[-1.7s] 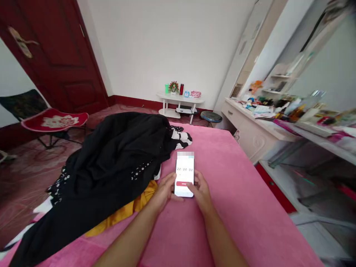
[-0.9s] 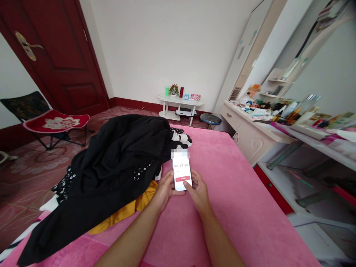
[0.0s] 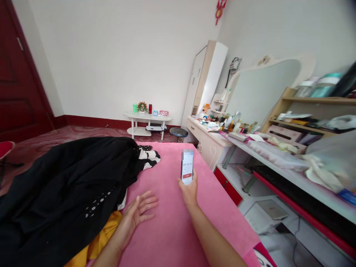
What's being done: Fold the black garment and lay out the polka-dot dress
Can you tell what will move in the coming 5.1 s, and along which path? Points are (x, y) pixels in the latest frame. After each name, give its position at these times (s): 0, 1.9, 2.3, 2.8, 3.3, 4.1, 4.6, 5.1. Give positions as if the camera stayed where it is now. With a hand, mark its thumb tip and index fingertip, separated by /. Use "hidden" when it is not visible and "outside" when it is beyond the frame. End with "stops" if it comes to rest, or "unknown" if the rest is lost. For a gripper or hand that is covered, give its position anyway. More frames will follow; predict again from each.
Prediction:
smartphone: (187, 167) (284, 152) (284, 152) (284, 152) (284, 152) hidden hidden hidden
black long-sleeved top: (78, 171) (78, 171) (78, 171) (78, 171) (78, 171) (86, 170) (132, 143) (173, 201)
right hand: (179, 179)/(191, 167) (223, 182)/(221, 169) (181, 229)/(176, 215) (182, 225)/(176, 215) (180, 221)/(175, 215) unknown

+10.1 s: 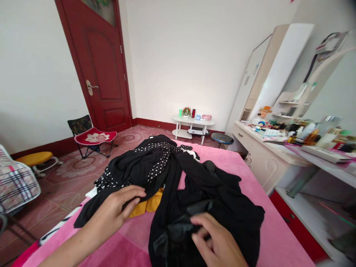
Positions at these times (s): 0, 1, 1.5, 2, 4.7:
black long-sleeved top: (211, 208) hidden hidden (219, 207) (231, 206)
black-and-white patterned garment: (192, 154) (192, 155) (176, 146) (180, 148) (180, 148)
left hand: (138, 204)/(145, 200) (186, 165)/(192, 160) (183, 148)/(180, 146) (193, 164)/(194, 159) (177, 176)/(183, 161)

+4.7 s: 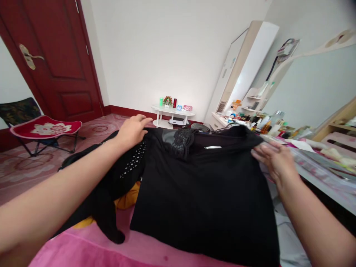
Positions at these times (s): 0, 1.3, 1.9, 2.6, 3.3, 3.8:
black long-sleeved top: (203, 193) (192, 196) (183, 187) (184, 186) (181, 203) (181, 203)
left hand: (151, 171)/(158, 155) (158, 238)/(164, 236) (169, 159)/(166, 149) (169, 148)/(172, 147) (131, 242)/(147, 238) (122, 248)/(139, 236)
right hand: (261, 149)/(266, 143) (225, 209)/(220, 207) (208, 164)/(215, 156) (202, 160)/(207, 154) (229, 237)/(222, 227) unknown

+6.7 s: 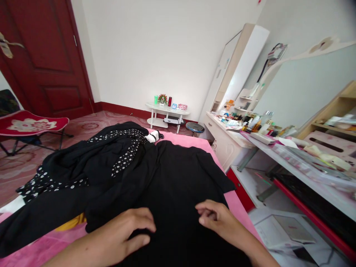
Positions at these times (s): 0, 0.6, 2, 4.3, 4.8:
black long-sleeved top: (178, 193) (178, 193) (178, 193) (177, 199) (176, 201)
black polka-dot dress: (89, 159) (89, 159) (98, 159) (84, 154) (84, 154)
left hand: (147, 241)/(156, 232) (162, 182)/(159, 172) (90, 150)/(89, 142) (101, 225)/(110, 215) (56, 175)/(60, 173)
right hand: (201, 221)/(195, 212) (197, 180)/(202, 172) (113, 157)/(120, 153) unknown

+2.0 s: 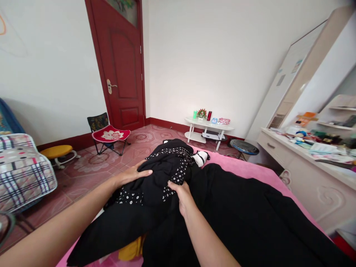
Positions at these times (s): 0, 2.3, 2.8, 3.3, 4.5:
black long-sleeved top: (245, 219) outside outside (270, 264) (238, 235)
black polka-dot dress: (156, 182) (146, 174) stops
left hand: (150, 171)/(148, 160) outside/(165, 265) (129, 199)/(130, 195) (216, 252)/(225, 234) (205, 172)/(202, 165)

